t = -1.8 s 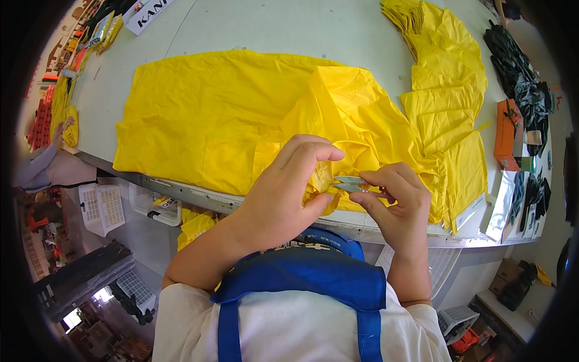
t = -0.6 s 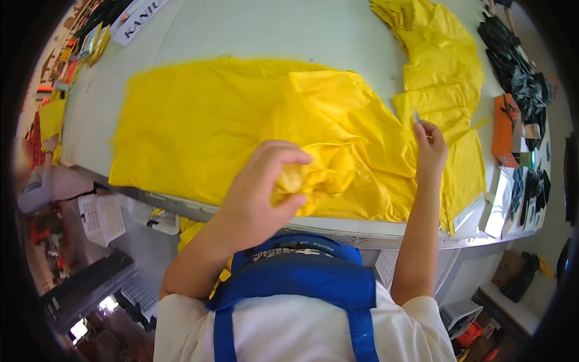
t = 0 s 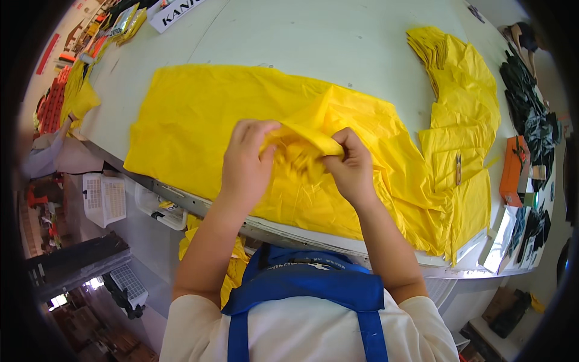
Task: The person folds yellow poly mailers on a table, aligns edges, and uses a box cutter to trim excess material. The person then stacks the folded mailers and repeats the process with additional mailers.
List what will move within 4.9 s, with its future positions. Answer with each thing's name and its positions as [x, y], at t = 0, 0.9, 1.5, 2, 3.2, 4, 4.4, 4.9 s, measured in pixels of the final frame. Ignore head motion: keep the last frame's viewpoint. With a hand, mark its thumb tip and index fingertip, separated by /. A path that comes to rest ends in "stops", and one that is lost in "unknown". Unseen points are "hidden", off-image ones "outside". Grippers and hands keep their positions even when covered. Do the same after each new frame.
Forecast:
yellow raincoat: [285, 154] [234, 123] [271, 143] [264, 136] [258, 142] [293, 177] [296, 177] [248, 167]
left hand: [271, 146]/[275, 125] [230, 88]/[230, 84] [239, 121]/[234, 121] [206, 85]/[208, 86] [223, 74]/[225, 69] [223, 172]/[219, 149] [226, 174]/[222, 151] [207, 171]/[196, 153]

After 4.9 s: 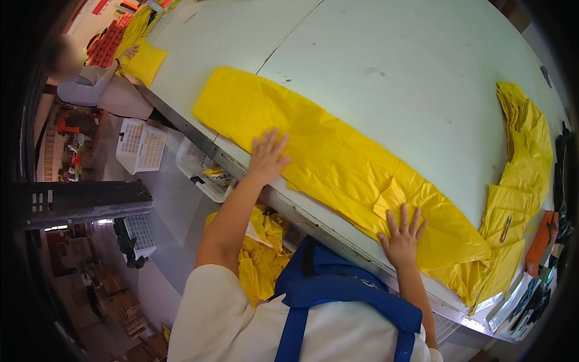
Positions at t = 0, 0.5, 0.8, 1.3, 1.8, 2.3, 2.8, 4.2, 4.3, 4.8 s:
yellow raincoat: [335, 167] [341, 166] [339, 164] [336, 165] [337, 161] [382, 133] [438, 237] [430, 235] [431, 233] [426, 231]
left hand: [284, 156]/[279, 134] [233, 121]/[234, 120] [238, 135]/[239, 134] [287, 156]/[287, 155] [253, 131]/[255, 130] [409, 209]/[428, 203] [397, 254]/[422, 257] [379, 191]/[394, 170] [382, 193]/[396, 171] [374, 161]/[377, 142]
right hand: [379, 235]/[389, 213] [325, 208]/[351, 182] [328, 201]/[341, 178] [335, 204]/[334, 185] [318, 208]/[332, 182] [304, 208]/[324, 186] [368, 276]/[367, 263] [476, 279]/[485, 280] [477, 263]/[496, 259] [454, 242]/[471, 234]

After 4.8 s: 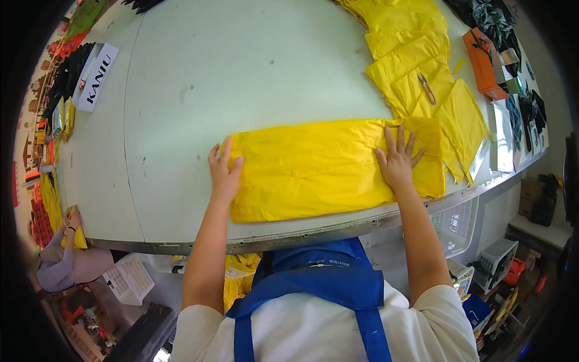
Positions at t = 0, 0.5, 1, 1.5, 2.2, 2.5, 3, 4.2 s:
yellow raincoat: [335, 169] [341, 171] [401, 157] [395, 159] [362, 167] [364, 175] [348, 185] [482, 223]
left hand: [236, 161]/[226, 144] [284, 186]/[267, 145] [432, 192]/[437, 160] [338, 189]/[355, 169] [346, 194]/[336, 179] [350, 198]/[341, 183] [348, 195]/[346, 189] [429, 115]/[431, 99]
right hand: [378, 149]/[390, 128] [337, 159]/[343, 137] [354, 166]/[356, 148] [354, 184]/[354, 168] [393, 164]/[399, 138] [398, 172]/[386, 155] [359, 236]/[377, 189] [467, 242]/[473, 228]

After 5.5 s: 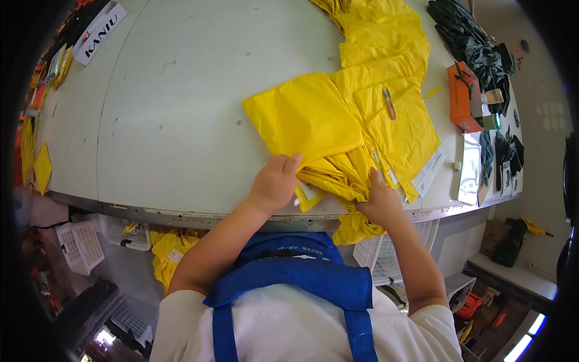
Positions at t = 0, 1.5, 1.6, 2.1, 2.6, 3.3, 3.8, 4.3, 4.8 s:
yellow raincoat: [339, 176] [316, 171] [315, 184] [321, 185] [306, 188] [300, 200] [253, 166] [251, 155] [280, 163]
yellow storage pouch: [303, 118] [299, 125] [298, 126] [313, 127] [299, 128] [295, 142] [296, 124] [301, 176] [320, 188]
left hand: [294, 179]/[303, 162] [308, 187]/[303, 165] [311, 192]/[299, 164] [303, 190]/[299, 167] [291, 192]/[289, 168] [282, 206]/[276, 179] [244, 166]/[232, 156] [245, 167]/[238, 162] [270, 176]/[271, 165]
right hand: [356, 205]/[372, 171] [306, 157]/[305, 132] [312, 152]/[310, 130] [314, 149]/[316, 124] [274, 162]/[272, 137] unknown

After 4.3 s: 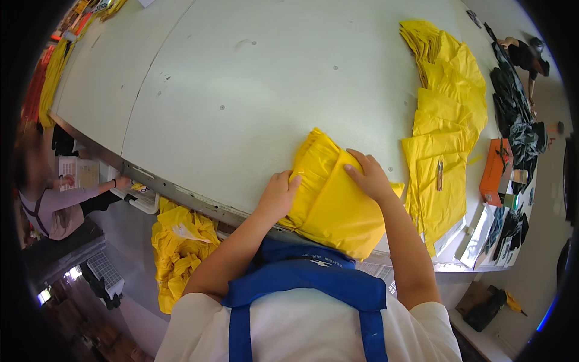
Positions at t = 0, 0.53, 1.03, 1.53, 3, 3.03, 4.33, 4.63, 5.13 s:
yellow raincoat: [309, 172] [340, 192] [341, 205] [344, 204] hidden hidden hidden hidden hidden
yellow storage pouch: [348, 206] [363, 223] [368, 231] [373, 228] [347, 213] [347, 213] [357, 207] stops
left hand: [301, 182]/[292, 173] [328, 202]/[329, 190] [329, 194]/[331, 190] [338, 201]/[341, 199] [330, 188]/[330, 180] [323, 189]/[322, 181] [310, 198]/[307, 189] [332, 210]/[328, 208] [334, 197]/[329, 193]
right hand: [347, 170]/[354, 151] [358, 188]/[354, 159] [364, 198]/[363, 178] [366, 200]/[362, 178] [356, 170]/[367, 169] [357, 171]/[368, 170] [317, 214]/[326, 182] [318, 218]/[324, 196] [338, 232]/[340, 228]

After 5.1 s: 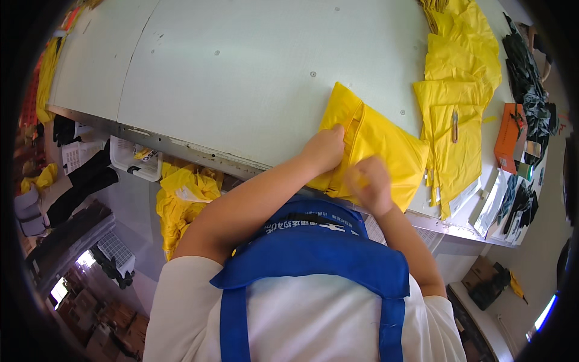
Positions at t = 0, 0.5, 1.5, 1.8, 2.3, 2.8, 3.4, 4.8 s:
yellow storage pouch: [371, 152] [373, 156] [367, 153] [361, 151] [354, 156] [420, 245] [400, 324] hidden
left hand: [343, 140]/[338, 136] [342, 140]/[338, 140] [325, 181]/[320, 179] [317, 187]/[312, 185] [306, 178]/[301, 170] [372, 275]/[400, 242] [384, 248]/[391, 231] [272, 284]/[277, 274]
right hand: [349, 176]/[351, 171] [326, 200]/[325, 195] [329, 179]/[332, 179] [336, 152]/[339, 151] [350, 118]/[360, 108] [395, 265]/[427, 260] [413, 306]/[409, 310] [238, 241]/[242, 234]

